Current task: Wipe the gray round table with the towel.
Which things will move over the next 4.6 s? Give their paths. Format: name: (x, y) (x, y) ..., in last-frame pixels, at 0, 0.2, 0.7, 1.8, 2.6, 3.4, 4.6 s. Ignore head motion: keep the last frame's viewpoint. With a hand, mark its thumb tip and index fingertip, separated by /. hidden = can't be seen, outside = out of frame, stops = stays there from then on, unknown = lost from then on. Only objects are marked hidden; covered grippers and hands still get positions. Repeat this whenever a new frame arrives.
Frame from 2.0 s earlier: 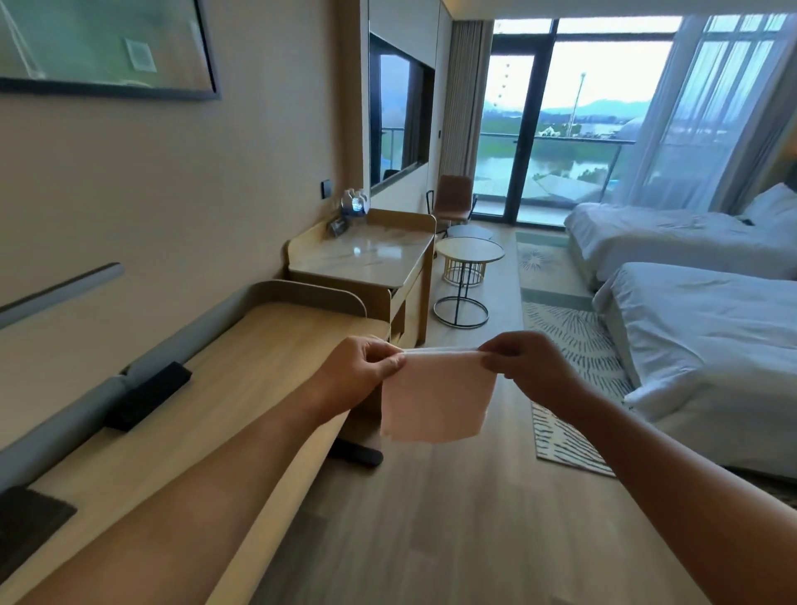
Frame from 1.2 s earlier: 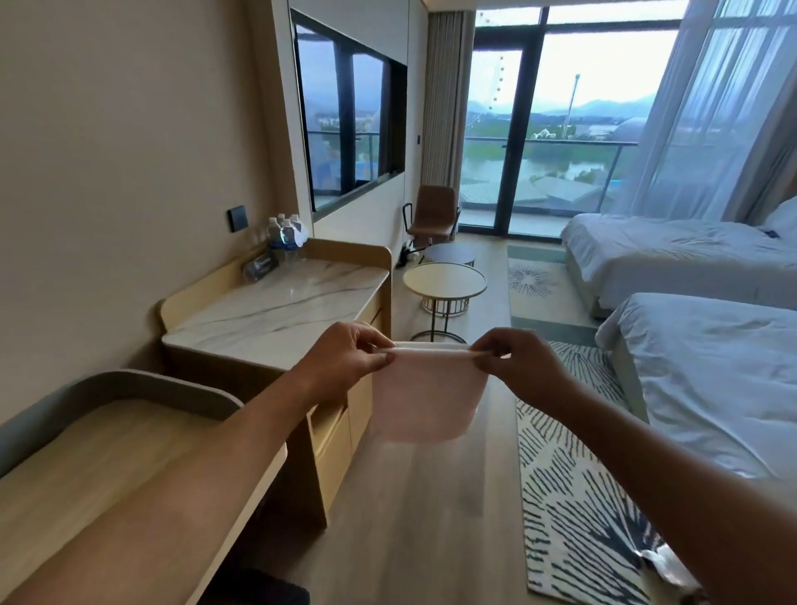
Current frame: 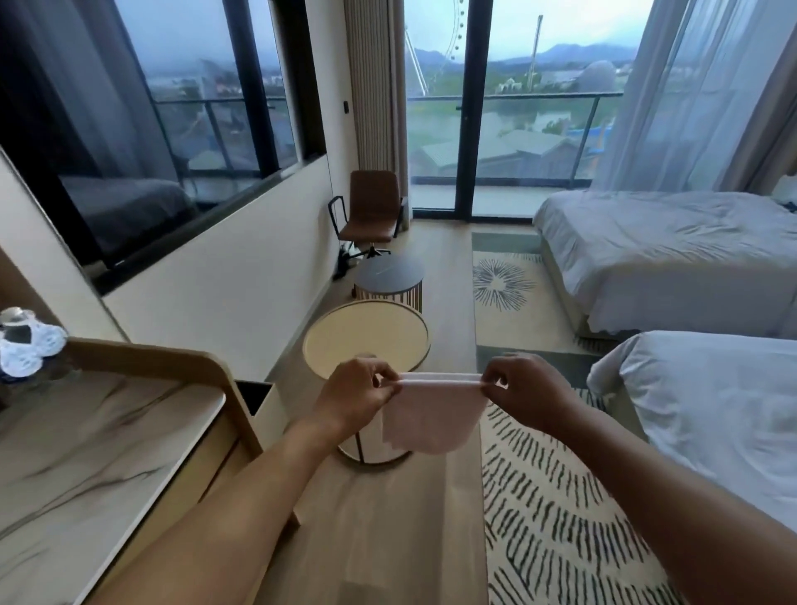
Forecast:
white towel: (433, 412) (451, 356) (461, 272) (460, 214) (412, 206) (390, 199) (382, 198)
left hand: (400, 389)/(396, 384) (423, 337)/(421, 335) (442, 262)/(442, 261) (444, 215)/(444, 214) (401, 211)/(402, 206) (385, 193)/(385, 191) (379, 198)/(380, 198)
right hand: (482, 387)/(483, 385) (492, 332)/(491, 332) (489, 257)/(489, 260) (473, 201)/(472, 205) (419, 196)/(419, 199) (391, 200)/(389, 202) (376, 194)/(381, 195)

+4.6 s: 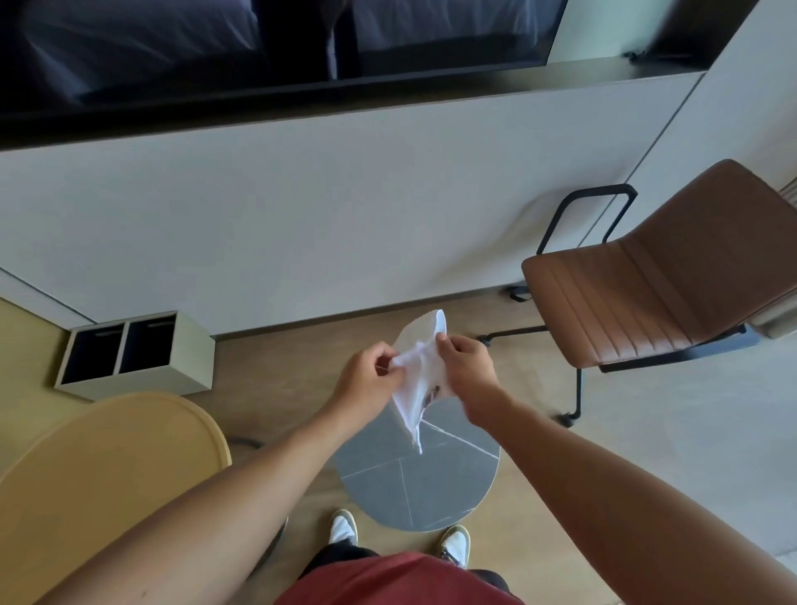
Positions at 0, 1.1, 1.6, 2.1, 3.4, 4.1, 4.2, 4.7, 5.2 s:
white towel: (418, 371) (419, 403) (418, 451) (417, 451) (399, 391) (368, 425) (368, 432) (378, 475) (417, 490)
left hand: (396, 370)/(398, 372) (367, 429)/(374, 429) (385, 485)/(383, 495) (410, 449)/(407, 423) (389, 370)/(388, 353) (345, 429)/(334, 412) (345, 439)/(334, 423) (368, 506)/(356, 474) (412, 536)/(411, 486)
right hand: (441, 338)/(440, 358) (475, 443)/(461, 436) (450, 485)/(452, 494) (415, 452)/(417, 426) (395, 370)/(400, 352) (350, 423)/(345, 400) (349, 435)/(344, 412) (368, 504)/(370, 474) (419, 529)/(425, 489)

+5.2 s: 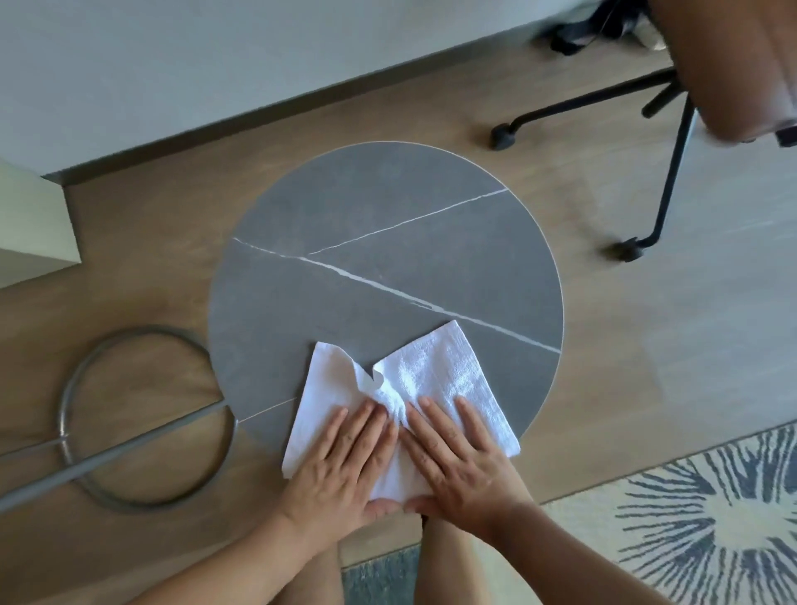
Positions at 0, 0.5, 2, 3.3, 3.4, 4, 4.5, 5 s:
white towel: (396, 418) (490, 375) (316, 221) (357, 430) (380, 427) (446, 328) (399, 236) (334, 226)
left hand: (392, 495)/(384, 415) (502, 385)/(507, 326) (280, 175)/(278, 181) (346, 463)/(314, 425) (373, 456)/(348, 412) (430, 319)/(430, 269) (378, 214)/(378, 173) (296, 181)/(296, 166)
right hand: (404, 488)/(411, 417) (508, 393)/(534, 337) (295, 169)/(318, 170) (369, 458)/(352, 421) (396, 455)/(384, 415) (452, 331)/(459, 283) (401, 214)/(409, 175) (318, 169)/(330, 137)

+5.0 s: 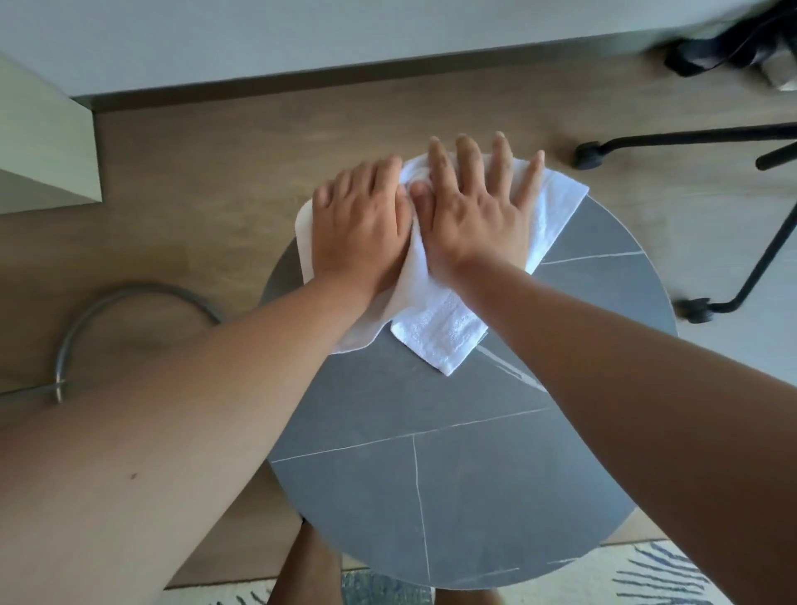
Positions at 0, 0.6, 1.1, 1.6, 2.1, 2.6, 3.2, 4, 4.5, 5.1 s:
white towel: (421, 250) (337, 334) (344, 454) (439, 481) (571, 456) (603, 385) (554, 276) (349, 279) (314, 385) (368, 470)
left hand: (393, 191)/(388, 165) (273, 334)/(251, 287) (314, 493)/(299, 434) (422, 552)/(427, 464) (563, 488)/(585, 418) (630, 372)/(656, 314) (572, 217)/(565, 185) (296, 242)/(295, 249) unknown
right hand: (423, 181)/(440, 139) (282, 323)/(289, 260) (326, 512)/(331, 446) (441, 567)/(451, 493) (572, 506)/(621, 435) (638, 398)/(678, 355) (596, 233)/(614, 212) (317, 221)/(341, 214) (259, 402)/(249, 349) (363, 546)/(368, 471)

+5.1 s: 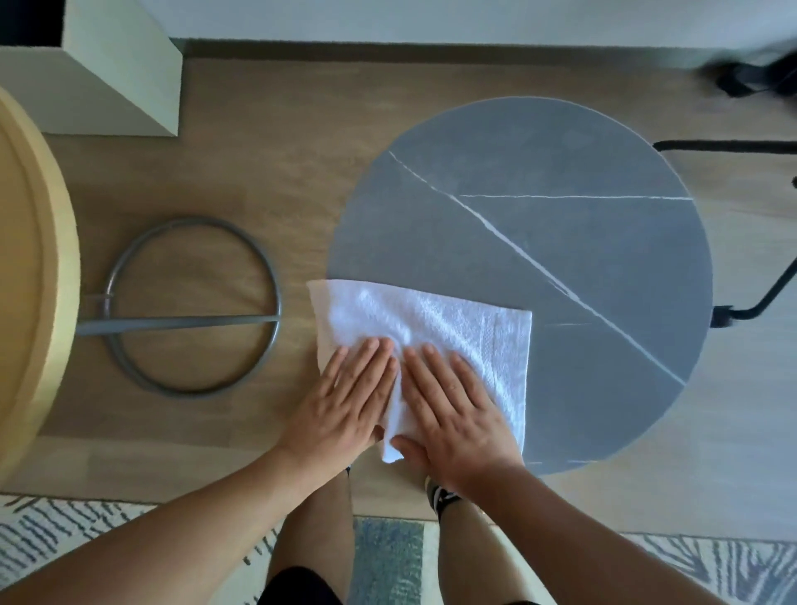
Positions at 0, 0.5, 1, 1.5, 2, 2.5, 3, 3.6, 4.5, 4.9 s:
white towel: (413, 364) (538, 397) (613, 371) (632, 285) (548, 205) (459, 192) (452, 221) (591, 259) (529, 334) (446, 283)
left hand: (381, 408)/(389, 350) (519, 474)/(520, 383) (628, 393)/(650, 333) (682, 264)/(707, 216) (550, 164)/(564, 118) (432, 158)/(425, 115) (428, 199)/(409, 151) (599, 230)/(590, 178) (519, 318)/(528, 262) (434, 274)/(432, 214)
right hand: (402, 427)/(415, 361) (528, 462)/(554, 394) (628, 408)/(672, 356) (680, 282)/(715, 248) (560, 176)/(592, 133) (434, 164)/(446, 118) (435, 210)/(437, 161) (603, 247)/(611, 202) (513, 336)/(544, 283) (428, 301)/(446, 236)

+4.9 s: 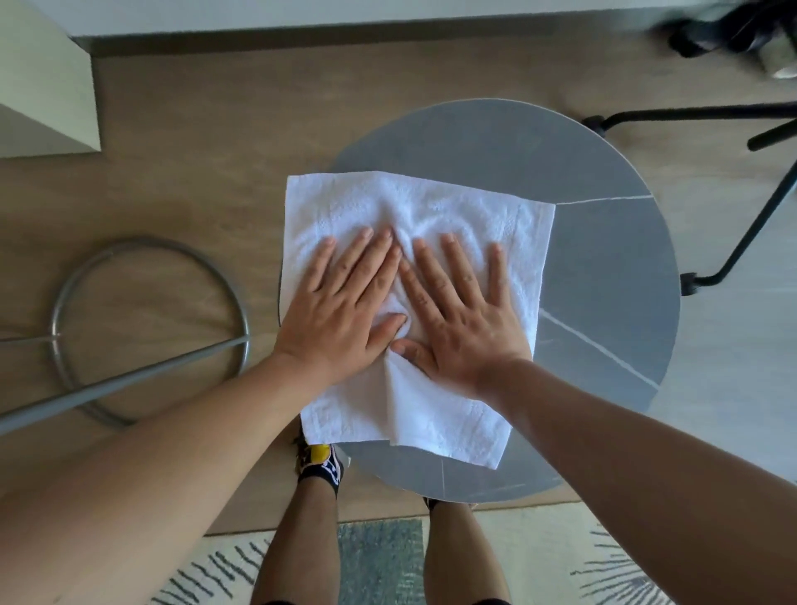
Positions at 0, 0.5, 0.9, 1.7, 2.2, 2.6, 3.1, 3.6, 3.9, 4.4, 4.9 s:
white towel: (411, 314) (405, 237) (412, 238) (464, 407) (525, 379) (545, 292) (513, 215) (459, 256) (448, 349) (453, 361) (454, 362)
left hand: (398, 306)/(388, 242) (384, 228)/(366, 165) (382, 216)/(365, 156) (451, 430)/(441, 374) (513, 386)/(519, 322) (530, 282)/(538, 216) (504, 170)/(513, 115) (436, 234)/(438, 182) (427, 335)/(427, 279) (393, 371)/(406, 306) (347, 350)/(345, 347)
right hand: (394, 337)/(406, 263) (381, 256)/(385, 178) (378, 240)/(387, 161) (466, 470)/(467, 392) (532, 412)/(544, 337) (541, 300)/(565, 230) (520, 181)/(538, 123) (454, 247)/(469, 185) (447, 356)/(456, 290) (505, 395)/(514, 327) (571, 386)/(564, 379)

